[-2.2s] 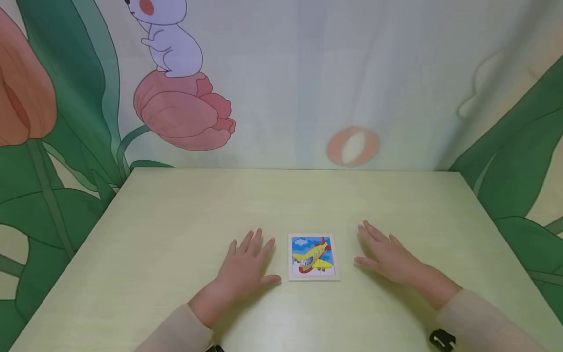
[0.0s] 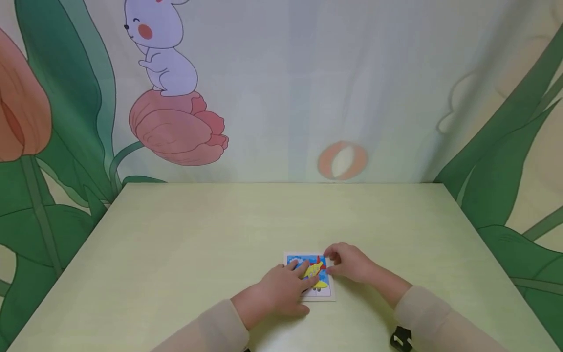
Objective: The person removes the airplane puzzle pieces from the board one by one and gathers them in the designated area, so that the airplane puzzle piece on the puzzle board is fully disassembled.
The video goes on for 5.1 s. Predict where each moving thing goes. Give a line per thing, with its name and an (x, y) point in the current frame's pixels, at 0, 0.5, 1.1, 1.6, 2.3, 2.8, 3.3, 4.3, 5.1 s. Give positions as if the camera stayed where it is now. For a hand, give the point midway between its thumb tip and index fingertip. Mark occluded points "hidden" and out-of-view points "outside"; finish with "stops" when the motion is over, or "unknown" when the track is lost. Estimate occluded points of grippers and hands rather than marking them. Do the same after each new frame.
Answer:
puzzle piece with red and yellow airplane tail: (321, 262) (322, 263) (321, 262) (322, 262) (322, 262) (322, 262) (320, 261) (330, 262) (347, 259)
right hand: (321, 257) (318, 258) (319, 259) (321, 254) (322, 255) (321, 252) (320, 248) (330, 247) (345, 248)

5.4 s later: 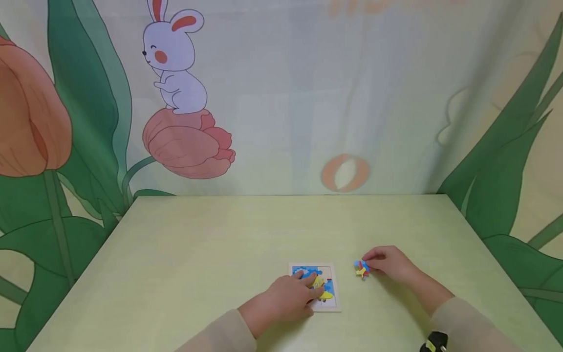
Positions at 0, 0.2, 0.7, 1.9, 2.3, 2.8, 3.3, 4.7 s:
puzzle piece with red and yellow airplane tail: (362, 268) (368, 268) (383, 266) (410, 266) (412, 268) (415, 267) (417, 267) (420, 268)
right hand: (358, 256) (364, 256) (377, 255) (402, 254) (403, 256) (407, 255) (409, 255) (339, 259)

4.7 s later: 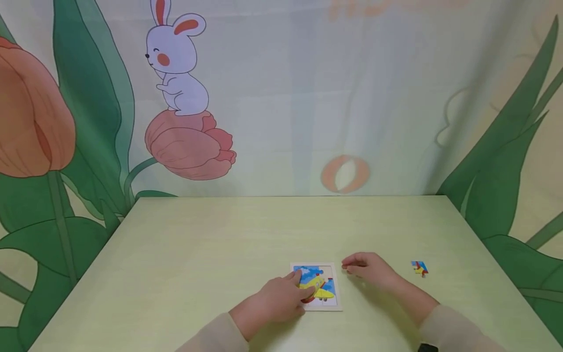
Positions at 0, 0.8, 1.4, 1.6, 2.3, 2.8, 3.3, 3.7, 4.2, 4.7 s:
blue sky edge puzzle piece: (313, 271) (314, 270) (314, 270) (315, 269) (322, 267) (337, 268) (353, 265) (363, 266) (373, 263) (379, 261)
right hand: (339, 259) (321, 267) (318, 261) (317, 261) (326, 258) (340, 259) (355, 257) (363, 258) (374, 255) (379, 253)

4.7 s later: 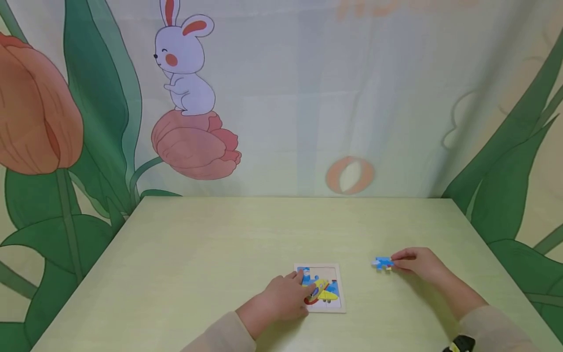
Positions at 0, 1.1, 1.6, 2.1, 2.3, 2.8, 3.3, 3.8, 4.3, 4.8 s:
blue sky edge puzzle piece: (384, 263) (390, 268) (394, 267) stops
right hand: (383, 255) (390, 260) (393, 259) (394, 260) (395, 257) (384, 250) (350, 254) (311, 264) stops

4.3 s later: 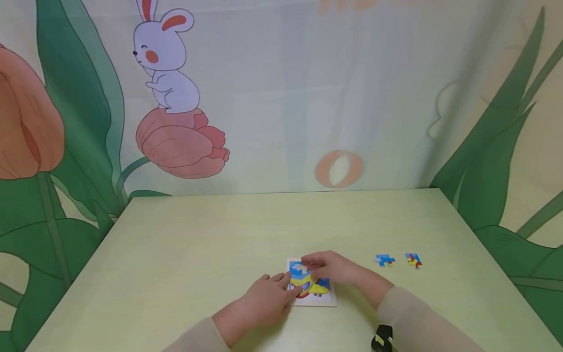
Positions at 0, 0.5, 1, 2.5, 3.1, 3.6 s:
blue corner puzzle piece with white cloud: (297, 267) (297, 267) (297, 268) (297, 266) (312, 263) (325, 266)
left hand: (298, 288) (298, 288) (298, 288) (298, 290) (301, 301) unknown
right hand: (303, 259) (301, 257) (301, 254) (298, 253) (311, 250) (324, 253)

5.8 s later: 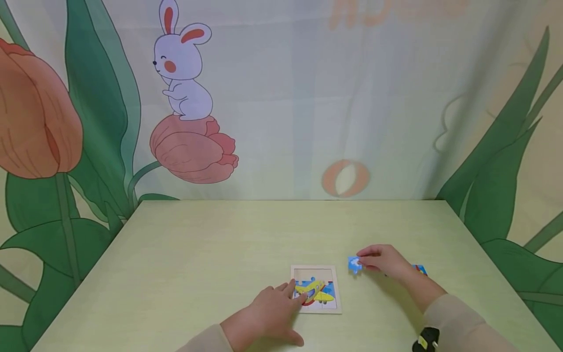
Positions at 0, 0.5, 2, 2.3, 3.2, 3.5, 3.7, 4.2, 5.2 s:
right hand: (352, 252) (354, 258) (339, 260) (324, 272) (324, 279) (324, 276) stops

